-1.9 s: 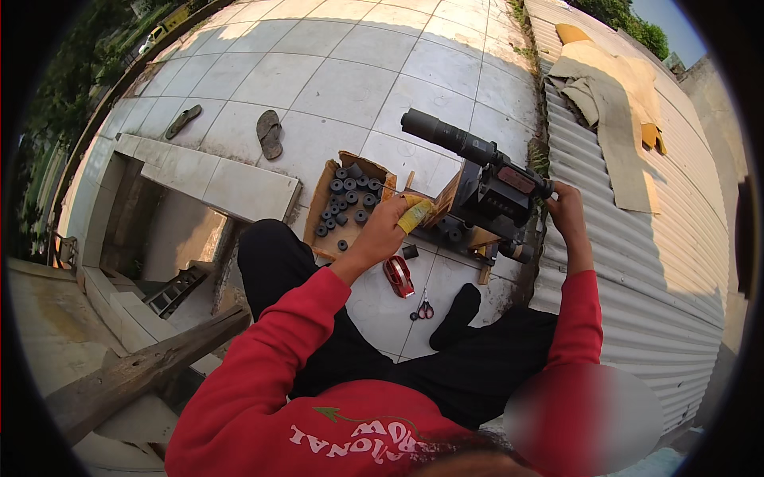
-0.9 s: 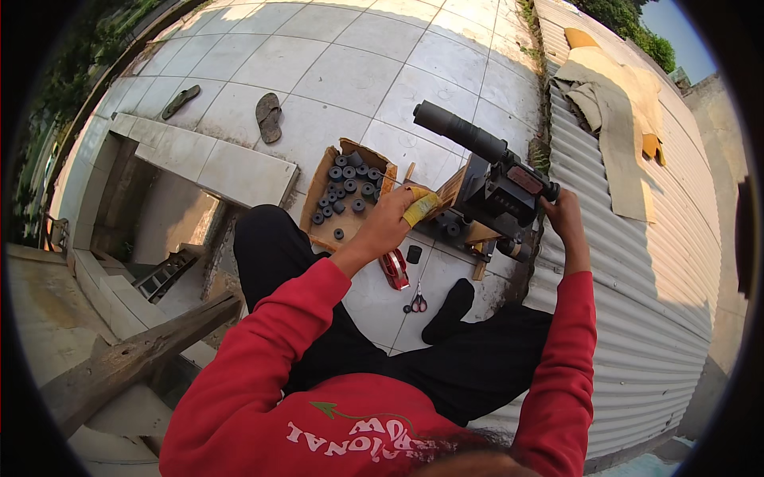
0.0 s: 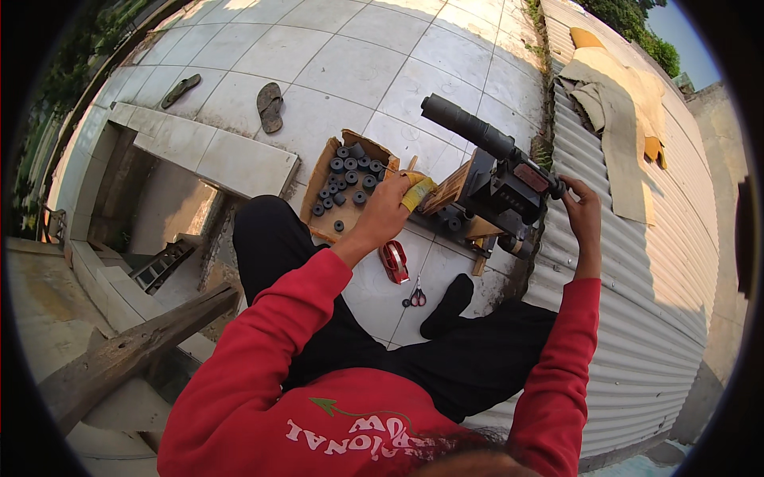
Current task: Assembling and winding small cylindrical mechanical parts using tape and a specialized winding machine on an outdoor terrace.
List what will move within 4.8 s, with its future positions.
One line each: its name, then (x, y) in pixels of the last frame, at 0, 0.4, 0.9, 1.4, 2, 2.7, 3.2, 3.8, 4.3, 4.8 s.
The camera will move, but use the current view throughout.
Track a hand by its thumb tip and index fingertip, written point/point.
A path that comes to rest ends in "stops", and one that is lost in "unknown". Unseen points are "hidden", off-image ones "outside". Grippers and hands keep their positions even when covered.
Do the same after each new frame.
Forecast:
black thread spool: hidden hidden (412, 222) (404, 214) (413, 220) (424, 258) (411, 274) (383, 304) (354, 325) (348, 339)
left hand: (413, 193)/(421, 181) (415, 191)/(425, 184) (420, 189)/(427, 187) (419, 198)/(428, 188) (429, 208)/(434, 194) (432, 252)/(432, 223) (415, 259)/(420, 239) (387, 273)/(393, 261) (357, 296)/(360, 281) (352, 313)/(353, 296)
right hand: (559, 188)/(559, 175) (550, 194)/(548, 184) (543, 194)/(544, 189) (536, 206)/(536, 193) (529, 219)/(529, 207) (485, 248)/(490, 237) (449, 252)/(438, 255) (414, 281)/(403, 278) (400, 292)/(388, 294) (387, 265)/(387, 244)

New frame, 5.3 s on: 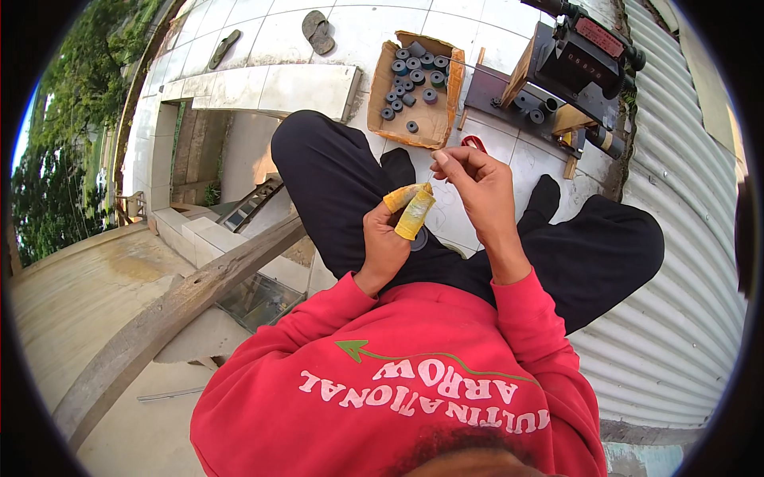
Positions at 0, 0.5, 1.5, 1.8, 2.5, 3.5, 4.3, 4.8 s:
left hand: (423, 211)/(421, 190) (422, 208)/(421, 189) (421, 219)/(409, 188) (414, 216)/(405, 184) (409, 212)/(407, 182) (413, 203)/(438, 206) (416, 210)/(437, 204) (416, 212)/(444, 214)
right hand: (440, 158)/(435, 157) (475, 169)/(462, 170) (496, 173)/(487, 164) (442, 198)/(433, 191) (443, 208)/(438, 208) (521, 190)/(503, 182) (539, 199)/(526, 178) (390, 138)/(382, 135)

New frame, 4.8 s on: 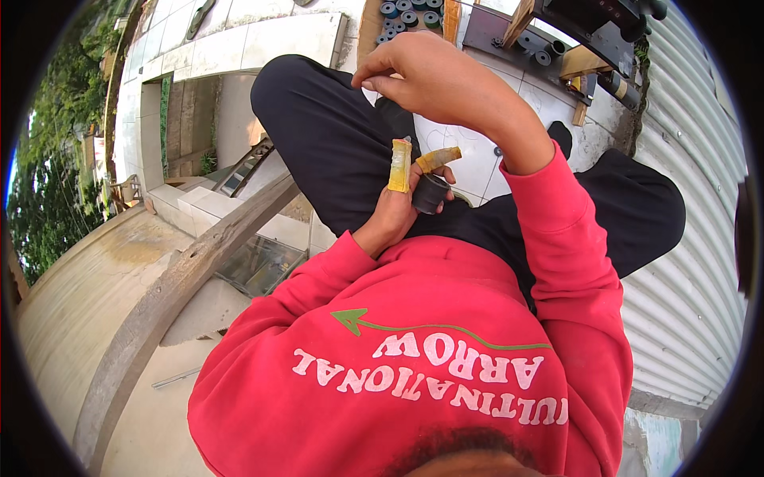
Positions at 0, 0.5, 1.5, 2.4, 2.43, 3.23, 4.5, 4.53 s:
black thread spool: (430, 193) (426, 187) (400, 83) (364, 61) (367, 61) (434, 69) hidden hidden
left hand: (415, 157)/(447, 158) (403, 148)/(443, 151) (378, 82)/(384, 69) (350, 62)/(360, 57) (351, 61)/(363, 57) (427, 55)/(427, 57) (468, 34)/(481, 26) (465, 39)/(478, 29)
right hand: (378, 76)/(369, 74) (429, 46)/(425, 33) (526, 117)/(536, 111) (639, 67)/(639, 61) (641, 67)/(640, 59) (548, 81)/(554, 75) (480, 153)/(483, 121) (488, 146)/(492, 112)

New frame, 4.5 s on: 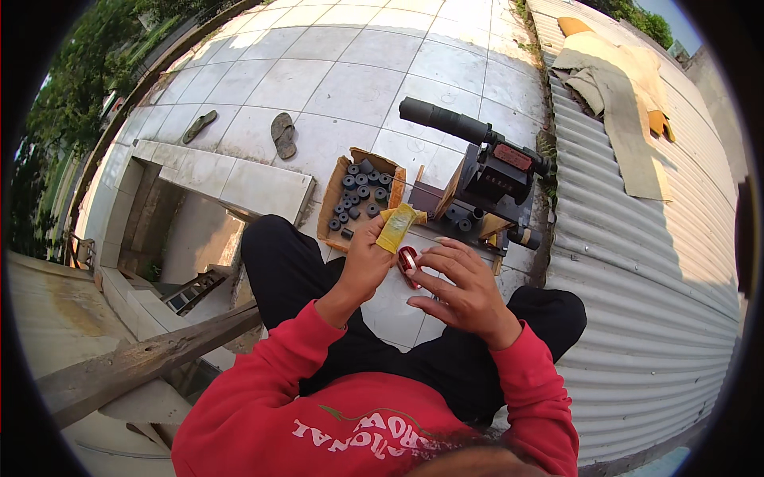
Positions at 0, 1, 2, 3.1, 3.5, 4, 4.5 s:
left hand: (403, 224)/(413, 216) (400, 242)/(410, 234) (407, 197)/(415, 190) (406, 185)/(416, 185) (418, 210)/(422, 191) (427, 238)/(425, 193) (414, 237)/(399, 206)
right hand: (414, 298)/(416, 276) (528, 194)/(529, 188) (550, 168)/(551, 156) (532, 211)/(533, 203) stops

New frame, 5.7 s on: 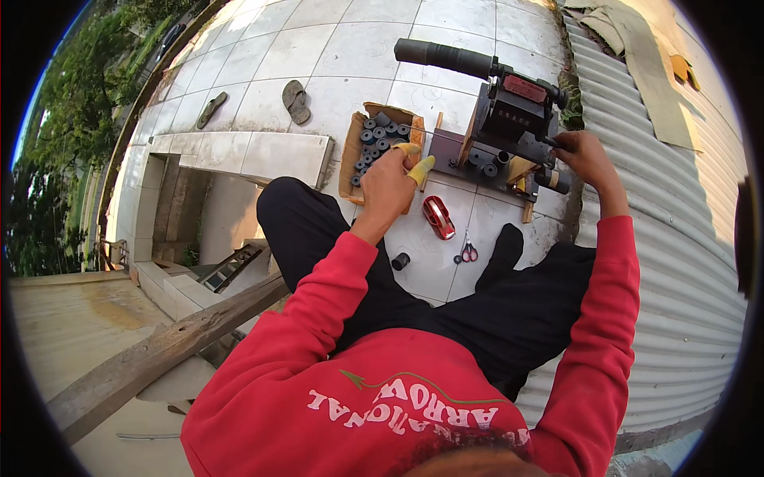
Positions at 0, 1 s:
left hand: (431, 169)/(410, 150) (427, 174)/(432, 165)
right hand: (555, 154)/(556, 141) (552, 131)/(550, 120)

